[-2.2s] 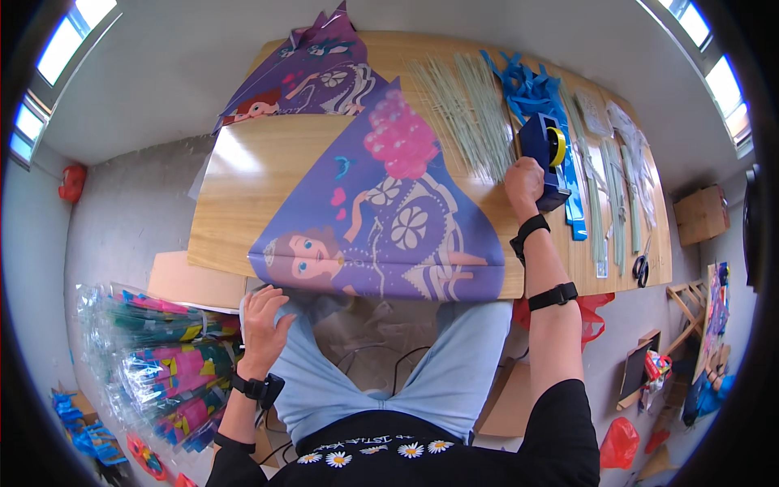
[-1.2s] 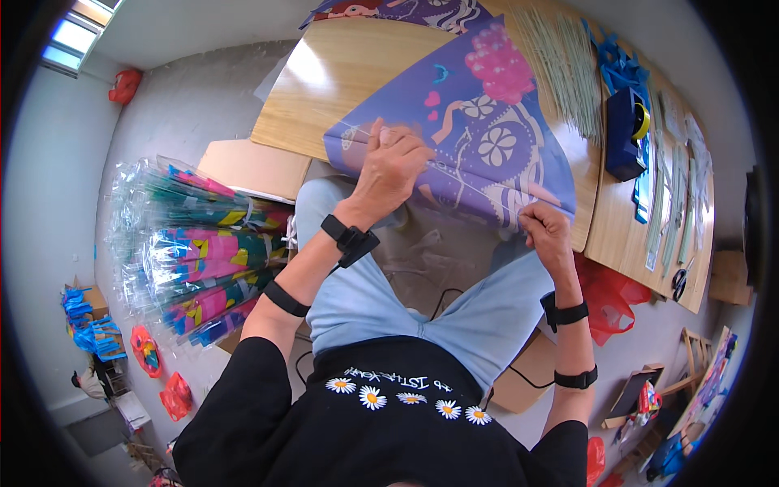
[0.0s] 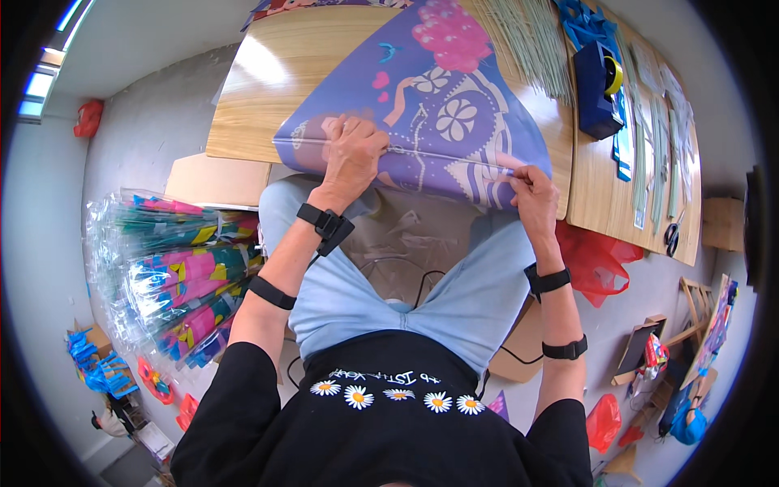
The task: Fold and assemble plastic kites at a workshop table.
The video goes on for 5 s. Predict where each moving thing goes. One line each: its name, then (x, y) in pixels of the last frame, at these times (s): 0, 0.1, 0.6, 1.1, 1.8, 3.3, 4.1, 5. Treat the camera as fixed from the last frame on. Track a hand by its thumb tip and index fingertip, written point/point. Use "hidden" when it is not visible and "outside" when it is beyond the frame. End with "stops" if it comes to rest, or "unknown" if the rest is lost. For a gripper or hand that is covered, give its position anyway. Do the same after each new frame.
left hand: (381, 147)/(384, 148) (383, 146)/(385, 147) (385, 147)/(385, 147) (372, 146)/(372, 144) (375, 142)/(376, 142) (374, 142)/(375, 142) (374, 143)/(375, 145) (363, 148)/(362, 147)
right hand: (514, 180)/(514, 175) (515, 180)/(515, 175) (509, 166)/(515, 170) (505, 168)/(512, 171) (505, 168)/(512, 171) (506, 167)/(513, 169) (515, 164)/(515, 168) (535, 159)/(532, 163)

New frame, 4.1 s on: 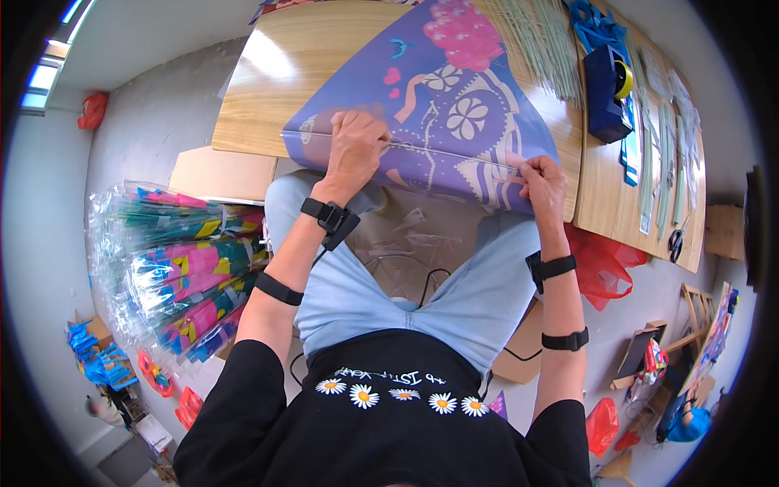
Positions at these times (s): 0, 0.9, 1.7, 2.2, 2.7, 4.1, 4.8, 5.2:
thin pale kite stick: hidden hidden hidden hidden (586, 102) (455, 152) (420, 176) (408, 183)
left hand: (384, 140)/(385, 142) (373, 145)/(372, 143) (369, 206)/(368, 204) (371, 213)/(371, 210) (391, 201)/(390, 197) (451, 157)/(458, 155) (412, 164)/(415, 171) (398, 172)/(401, 179)
right hand: (524, 165)/(524, 169) (545, 161)/(542, 164) (558, 85)/(560, 84) (570, 89)/(569, 92) (597, 101)/(596, 101) (516, 292)/(514, 295) (613, 152)/(610, 151) (620, 115)/(617, 116)

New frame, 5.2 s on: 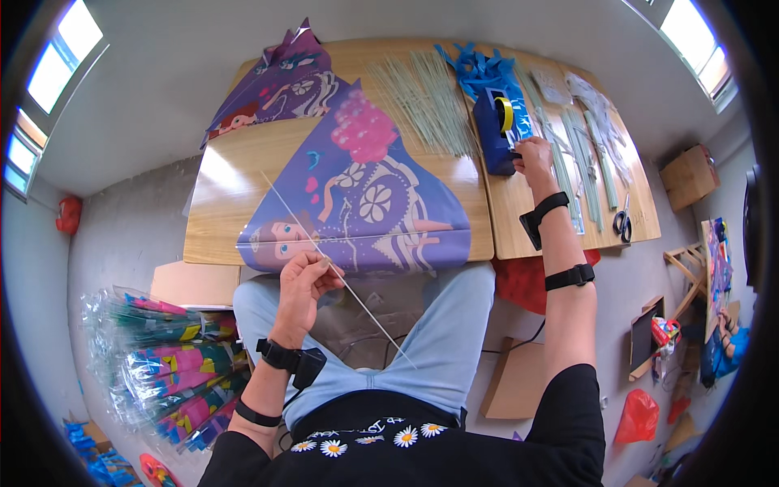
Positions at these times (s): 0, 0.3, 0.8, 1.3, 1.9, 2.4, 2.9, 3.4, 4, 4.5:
thin pale kite stick: (332, 268) (336, 267) (393, 247) (507, 269) (508, 262) (495, 170) (492, 216) (506, 273) (473, 203) (434, 113)
long strip of clear tape: hidden hidden (519, 182) (529, 279) (525, 277) (528, 271) (529, 285) (522, 305) (521, 277) (510, 277)
left hand: (322, 260)/(327, 265) (329, 261)/(334, 265) (385, 237)/(389, 240) (505, 254)/(505, 257) (506, 251)/(507, 252) (495, 167)/(495, 165) (488, 193)/(489, 197) (504, 259)/(505, 261) (472, 207)/(472, 210) (445, 111)/(441, 113)
right hand: (517, 143)/(516, 145) (515, 143)/(516, 147) (540, 195)/(535, 192) (534, 374)/(531, 377) (524, 383)/(526, 382) (535, 392)/(538, 390) (533, 394)/(536, 392) (523, 393)/(525, 391) (525, 388)/(529, 383) (514, 388)/(516, 384)

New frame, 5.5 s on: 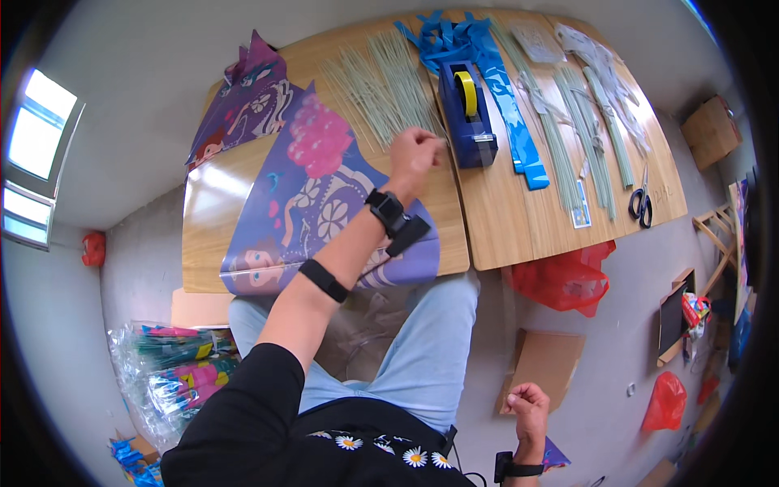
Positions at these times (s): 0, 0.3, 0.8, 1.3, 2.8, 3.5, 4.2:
long strip of clear tape: (505, 278) (506, 277) (506, 279) (501, 296) (276, 281) (314, 252) (303, 258)
left hand: (436, 140)/(430, 143) (479, 144)/(476, 149) (484, 147)/(482, 150) (473, 175)/(469, 163) (177, 293)/(173, 288) (216, 266)/(213, 258) (228, 264)/(221, 260)
right hand: (511, 397)/(513, 394) (509, 395)/(512, 392) (507, 392)/(509, 388) (509, 392)/(511, 388) (449, 249)/(449, 249) unknown

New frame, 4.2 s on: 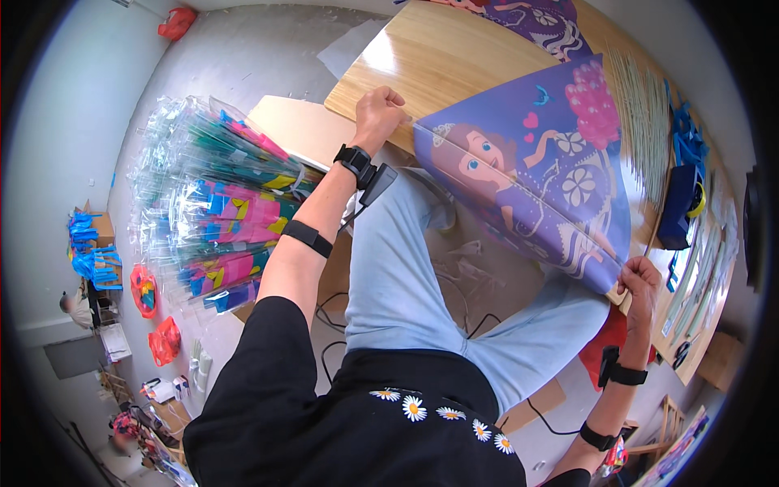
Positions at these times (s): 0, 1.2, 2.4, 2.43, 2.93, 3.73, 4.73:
long strip of clear tape: (526, 189) (526, 191) (516, 186) stops
left hand: (406, 117)/(399, 107) (401, 116)/(393, 109) (395, 116)/(386, 108) (395, 116)/(387, 109) (397, 117)/(388, 108) (395, 117)/(387, 108) (423, 93)/(419, 85)
right hand: (626, 267)/(625, 271) (621, 266)/(617, 267) (607, 249)/(605, 257) (607, 248)/(605, 257) (603, 246)/(601, 253) (597, 237)/(604, 250) (593, 233)/(601, 254)

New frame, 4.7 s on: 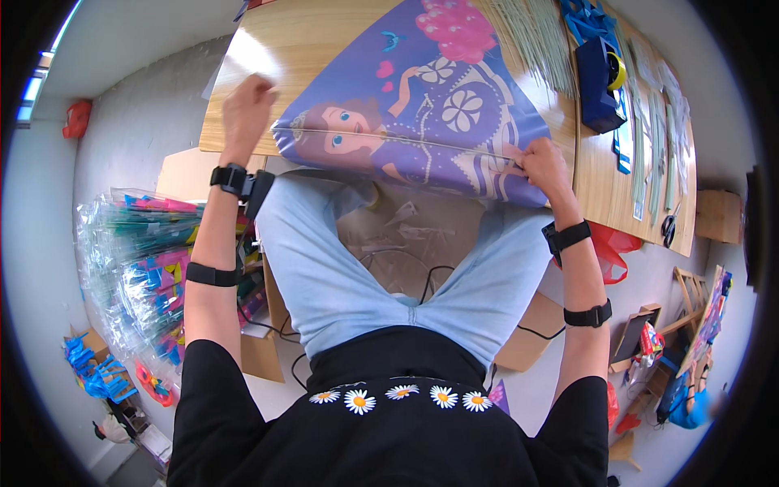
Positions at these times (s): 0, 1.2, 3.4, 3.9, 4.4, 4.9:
left hand: (275, 95)/(269, 89) (497, 146)/(503, 108) (496, 146)/(503, 107) (498, 145)/(503, 108) (497, 145)/(502, 108) (503, 126)/(501, 108)
right hand: (507, 149)/(528, 166) (517, 161)/(518, 162) stops

